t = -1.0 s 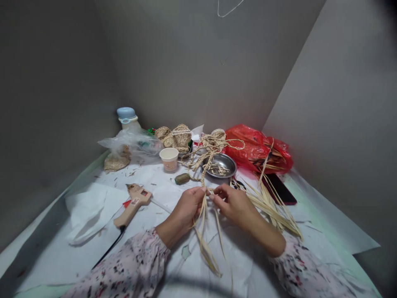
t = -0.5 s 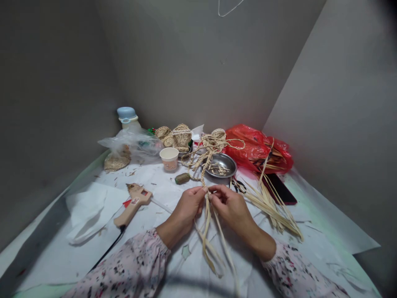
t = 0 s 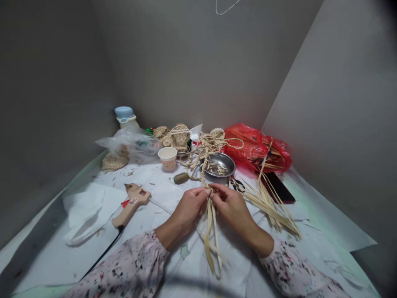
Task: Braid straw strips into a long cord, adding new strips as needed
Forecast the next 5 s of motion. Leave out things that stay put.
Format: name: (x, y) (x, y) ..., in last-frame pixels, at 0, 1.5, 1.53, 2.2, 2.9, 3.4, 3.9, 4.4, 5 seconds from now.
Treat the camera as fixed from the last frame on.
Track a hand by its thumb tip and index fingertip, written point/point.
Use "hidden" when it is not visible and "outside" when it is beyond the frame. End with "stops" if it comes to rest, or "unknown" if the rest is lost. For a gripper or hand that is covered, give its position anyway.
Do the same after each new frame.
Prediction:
braided straw cord: (203, 175) (209, 178) (208, 178) (213, 180) (214, 177) (220, 172) (211, 175) (211, 177) (206, 176)
left hand: (212, 190)/(212, 199) (212, 197)/(211, 203) (212, 197)/(211, 203) (209, 196)/(210, 204) (213, 208)/(215, 208) (218, 207)/(217, 211) (214, 194)/(214, 206) (214, 194)/(211, 207) (211, 191)/(203, 200)
right hand: (213, 195)/(208, 186) (214, 195)/(209, 197) (213, 195)/(208, 197) (216, 196)/(214, 200) (217, 191)/(214, 194) (219, 186)/(219, 190) (214, 192)/(213, 196) (214, 194)/(211, 199) (210, 203)/(210, 207)

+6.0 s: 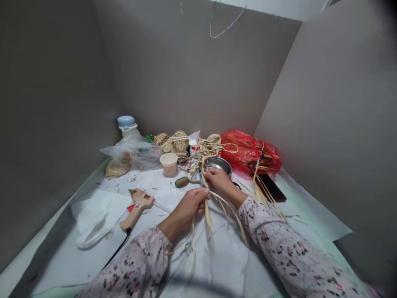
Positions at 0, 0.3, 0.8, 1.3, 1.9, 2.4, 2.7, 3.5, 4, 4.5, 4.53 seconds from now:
single straw strip: hidden hidden hidden (221, 207) (209, 222) (204, 221) (204, 230) (210, 225) (198, 227) (202, 226) (207, 227)
left hand: (212, 191)/(207, 201) (210, 190)/(208, 200) (210, 192)/(209, 201) (209, 191)/(208, 198) (205, 189)/(204, 195) (204, 188)/(205, 195) (206, 190)/(206, 197) (205, 189)/(205, 196) (208, 190)/(205, 198) (211, 192)/(208, 199) (211, 192)/(209, 199)
right hand: (205, 173)/(206, 179) (241, 180)/(240, 181) (229, 192)/(223, 192) (226, 211)/(218, 208) (224, 265)/(207, 238) (225, 267)/(204, 235) (215, 217)/(209, 208) (210, 186)/(207, 193) (208, 190)/(206, 193) stops

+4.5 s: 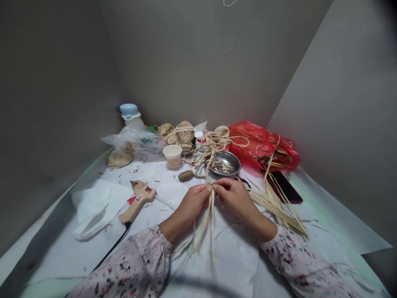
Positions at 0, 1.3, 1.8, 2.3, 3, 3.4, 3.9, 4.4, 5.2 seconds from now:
left hand: (218, 188)/(215, 196) (212, 193)/(212, 198) (213, 194)/(213, 200) (214, 195)/(213, 201) (213, 192)/(211, 202) (214, 192)/(213, 200) (214, 193)/(212, 203) (213, 193)/(210, 203) (208, 190)/(208, 200)
right hand: (215, 186)/(212, 188) (214, 188)/(208, 190) (216, 191)/(214, 194) (218, 192)/(216, 194) (216, 191)/(214, 194) (217, 190)/(214, 193) (214, 191)/(211, 196) (215, 191)/(212, 195) (215, 190)/(213, 193)

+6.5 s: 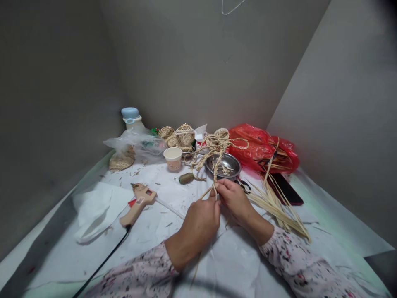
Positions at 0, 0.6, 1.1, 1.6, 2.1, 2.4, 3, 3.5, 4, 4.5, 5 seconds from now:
braided straw cord: (215, 171) (213, 170) (211, 171) (211, 173) (206, 174) (207, 173) (220, 173) (213, 175) (216, 173) (216, 171) (220, 166)
left hand: (217, 204)/(219, 211) (215, 190)/(216, 189) (219, 189)/(217, 203) (212, 191)/(211, 202) (210, 188)/(204, 199) (211, 189)/(209, 200) (224, 196)/(221, 206) (215, 198)/(217, 205) (210, 193)/(210, 200) (219, 198)/(220, 215) (208, 184)/(211, 192)
right hand: (214, 186)/(213, 190) (215, 187)/(216, 193) (216, 192)/(215, 197) (215, 189)/(219, 199) (211, 206)/(207, 208) (213, 193)/(216, 200) (218, 183)/(222, 194) (214, 198)/(213, 199) (218, 193)/(218, 196) (217, 187)/(216, 189) (220, 182)/(222, 187)

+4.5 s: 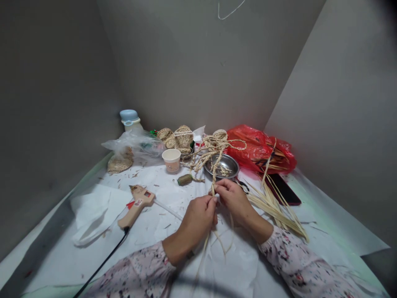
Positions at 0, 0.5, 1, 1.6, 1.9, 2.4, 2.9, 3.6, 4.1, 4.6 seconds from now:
braided straw cord: (214, 171) (218, 167) (208, 174) (203, 175) (201, 173) (216, 173) (210, 174) (211, 174) (212, 173) (216, 173)
left hand: (217, 199)/(218, 215) (206, 184)/(209, 192) (214, 194)/(212, 207) (209, 191)/(206, 201) (210, 189)/(203, 198) (218, 195)/(220, 206) (217, 197)/(219, 203) (209, 194)/(211, 206) (214, 200)/(216, 209) (217, 208)/(217, 213)
right hand: (215, 188)/(214, 190) (218, 183)/(219, 187) (213, 194)/(212, 199) (212, 200)/(206, 199) (210, 207)/(204, 199) (213, 187)/(216, 198) (210, 196)/(213, 203) (214, 192)/(214, 197) (214, 189)/(212, 193) (213, 187)/(214, 191)

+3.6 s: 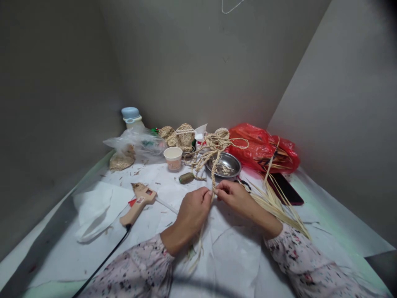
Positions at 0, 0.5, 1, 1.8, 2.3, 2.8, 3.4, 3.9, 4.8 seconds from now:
braided straw cord: (213, 172) (214, 171) (217, 171) (210, 173) (210, 173) (204, 172) (210, 171) (218, 174) (214, 173)
left hand: (211, 193)/(212, 204) (216, 199)/(218, 208) (218, 206)/(219, 211) (218, 193)/(216, 206) (210, 196)/(212, 204) (210, 188)/(203, 197) (213, 185)/(212, 196) (225, 198)/(228, 207) (216, 195)/(216, 203)
right hand: (216, 191)/(215, 196) (216, 188)/(214, 191) (214, 186)/(216, 190) (216, 193)/(216, 196) (217, 193)/(213, 197) (214, 205)/(207, 191) (217, 192)/(218, 200) (218, 185)/(222, 196) (215, 193)/(213, 198)

